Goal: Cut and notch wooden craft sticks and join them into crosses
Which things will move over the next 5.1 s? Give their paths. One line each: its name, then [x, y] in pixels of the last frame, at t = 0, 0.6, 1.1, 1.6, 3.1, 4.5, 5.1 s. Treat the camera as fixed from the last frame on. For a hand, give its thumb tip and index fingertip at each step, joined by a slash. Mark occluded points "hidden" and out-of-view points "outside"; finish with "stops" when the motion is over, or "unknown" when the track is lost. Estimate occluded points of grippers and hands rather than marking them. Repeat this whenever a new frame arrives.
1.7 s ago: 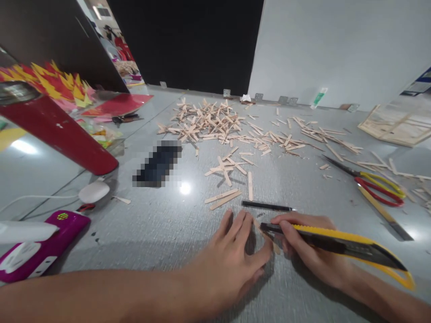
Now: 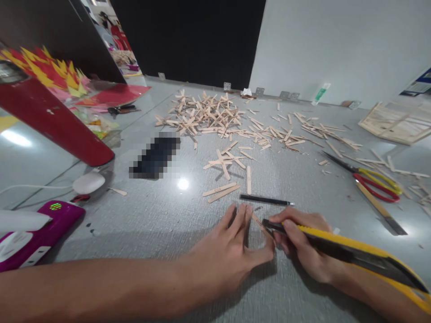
yellow utility knife: [343, 249] [332, 243] [331, 247] [335, 268] [330, 204] stops
notched wooden craft stick: [263, 229] [263, 228] [264, 228] [261, 225] [254, 212] [250, 225] [253, 227]
thin brass-colored blade tool: [380, 207] [380, 207] [380, 207] [380, 207] hidden [291, 244] [290, 244]
left hand: [251, 261]/[271, 240] [252, 263]/[271, 240] [254, 265]/[274, 241] [248, 257]/[275, 239] [247, 216]/[242, 225] [244, 223]/[233, 237] [245, 225]/[236, 238]
right hand: [277, 217]/[270, 231] [272, 217]/[265, 229] [265, 217]/[274, 234] [269, 225]/[278, 244] unknown

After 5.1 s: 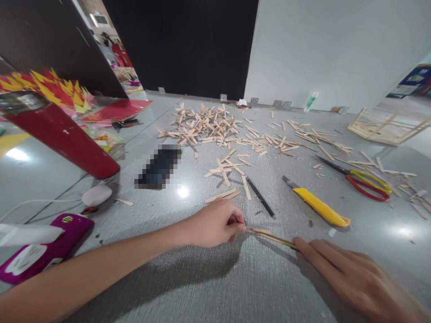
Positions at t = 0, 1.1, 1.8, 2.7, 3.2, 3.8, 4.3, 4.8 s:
thin brass-colored blade tool: [286, 243] [284, 240] [276, 238] [267, 239] [263, 236] [259, 226] [260, 231] [258, 230]
left hand: [246, 230]/[238, 243] [242, 229]/[235, 243] [245, 230]/[238, 241] [246, 239]/[240, 247] [246, 238]/[238, 246] [238, 238]/[237, 248] stops
right hand: [339, 270]/[296, 250] [331, 269]/[291, 250] [312, 253]/[280, 234] [286, 234]/[276, 237] [283, 236]/[279, 240] [275, 221]/[273, 227] stops

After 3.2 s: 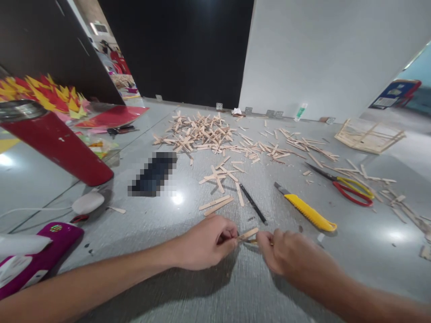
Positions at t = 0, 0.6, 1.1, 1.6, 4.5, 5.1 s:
notched wooden craft stick: [244, 237] [242, 233] [241, 231] [241, 231] [245, 197] [245, 201]
thin brass-colored blade tool: [254, 241] [251, 232] [251, 235] [249, 235] hidden [270, 223]
left hand: [237, 244]/[229, 252] [230, 244]/[229, 254] [230, 242]/[231, 254] [231, 241]/[233, 252] [232, 218]/[238, 231] [229, 223]/[244, 231]
right hand: [274, 242]/[270, 245] [266, 226]/[265, 232] stops

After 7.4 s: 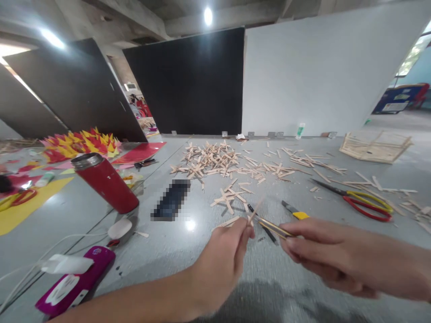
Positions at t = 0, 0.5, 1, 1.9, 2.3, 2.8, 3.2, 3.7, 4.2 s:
thin brass-colored blade tool: [281, 232] [269, 237] [291, 228] [275, 228] [284, 235] [287, 231] [290, 240] [275, 238] [280, 235]
left hand: [248, 230]/[252, 244] [242, 228]/[245, 244] [254, 228]/[256, 252] [252, 228]/[251, 249] [258, 238]/[257, 258] [258, 224]/[261, 226] [260, 233]/[255, 258] [246, 229]/[247, 246] [251, 236]/[257, 251]
right hand: [281, 240]/[299, 266] [270, 248]/[258, 276] [285, 237]/[272, 221] [269, 221]/[278, 242] [278, 228]/[303, 244] [283, 224]/[285, 244] [300, 252]/[266, 224] [276, 244]/[256, 223] [278, 234]/[279, 253]

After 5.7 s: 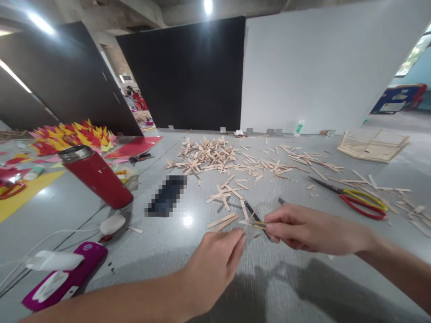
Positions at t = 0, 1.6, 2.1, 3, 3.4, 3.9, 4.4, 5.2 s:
yellow utility knife: [282, 202] [282, 202] [282, 202] [282, 202] [282, 202] [282, 202] [282, 202] [312, 247]
notched wooden craft stick: [246, 223] [242, 233] [244, 230] [247, 227] [248, 226] [244, 221] [249, 226] [251, 257]
thin brass-colored blade tool: [263, 226] hidden [297, 201] [294, 190] [302, 194] [288, 195] stops
left hand: [242, 238]/[241, 256] [243, 215]/[258, 221] [258, 242]/[264, 220] [258, 237]/[262, 231] [256, 233]/[257, 240] [250, 226]/[253, 234] [250, 231]/[246, 241] [247, 266]/[241, 267]

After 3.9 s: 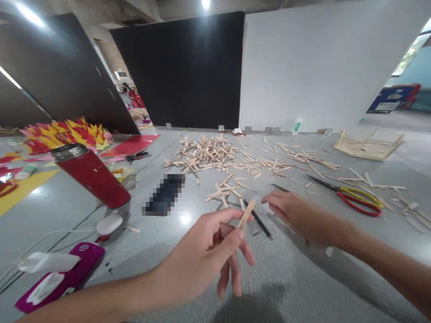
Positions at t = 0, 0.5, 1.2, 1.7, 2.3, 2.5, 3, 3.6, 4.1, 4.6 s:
yellow utility knife: [311, 223] [311, 223] [318, 248] [304, 255] [285, 239] [282, 233] [277, 236] [273, 233] [276, 236] [279, 239]
notched wooden craft stick: [244, 221] [249, 226] [251, 256] [249, 252] [247, 254] [247, 255] [247, 255] [247, 255] [247, 260] [247, 259]
left hand: [250, 226]/[253, 234] [250, 231]/[246, 240] [246, 265]/[241, 267] [248, 265]/[266, 247] [257, 275]/[261, 239] [257, 280]/[266, 238] [256, 278]/[264, 243] [256, 280]/[264, 244] [256, 273]/[258, 250] [255, 274]/[260, 248]
right hand: [272, 206]/[266, 212] [293, 192]/[295, 197] [318, 219]/[305, 222] [295, 242]/[290, 239] [259, 246]/[262, 257] [255, 243]/[262, 257] [253, 247]/[259, 260] [251, 242]/[263, 259] unknown

